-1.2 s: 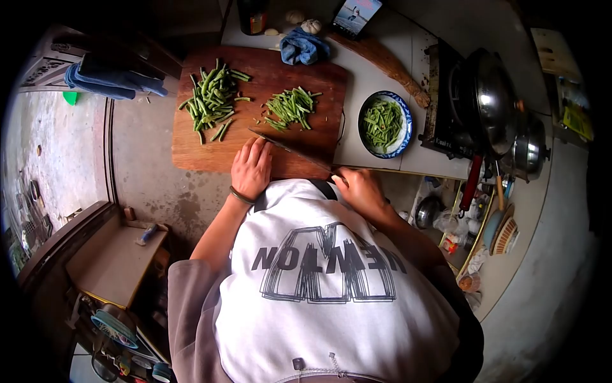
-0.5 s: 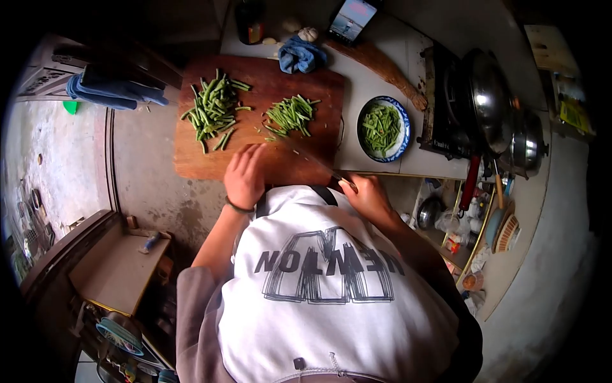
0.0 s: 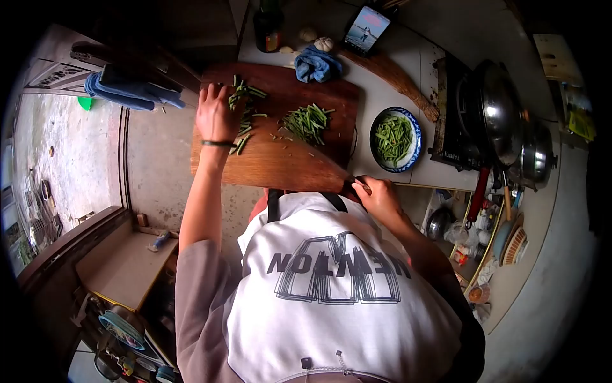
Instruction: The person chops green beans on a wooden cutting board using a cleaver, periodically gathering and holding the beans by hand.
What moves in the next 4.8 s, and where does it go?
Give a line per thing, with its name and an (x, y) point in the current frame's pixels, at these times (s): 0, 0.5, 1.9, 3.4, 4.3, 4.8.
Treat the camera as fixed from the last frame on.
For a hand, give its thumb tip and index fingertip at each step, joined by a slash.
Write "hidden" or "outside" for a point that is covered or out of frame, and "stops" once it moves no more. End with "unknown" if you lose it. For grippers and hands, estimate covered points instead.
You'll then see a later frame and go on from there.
cleaver: (320, 161) (321, 159) (311, 169) (313, 166) (303, 161) (318, 166)
green bean piece: hidden (241, 96) (277, 153) (277, 151) (278, 151) hidden
left hand: (240, 96)/(232, 89) (260, 116)/(255, 107) (282, 162)/(284, 158) (281, 160)/(283, 154) (280, 159)/(283, 154) (252, 146)/(251, 138)
right hand: (354, 185)/(359, 184) (355, 185)/(358, 182) (344, 193)/(352, 195) (344, 187)/(351, 189) (332, 180)/(341, 183) (350, 188)/(357, 189)

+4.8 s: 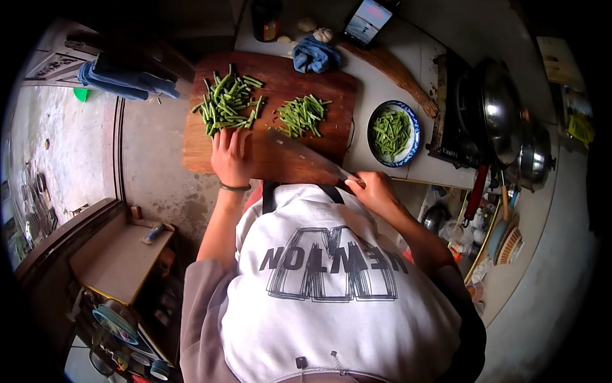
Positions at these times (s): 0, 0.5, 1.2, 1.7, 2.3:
green bean piece: hidden (247, 99) (272, 139) stops
left hand: (246, 136)/(245, 128) (253, 107)/(249, 105) (273, 150)/(277, 144) stops

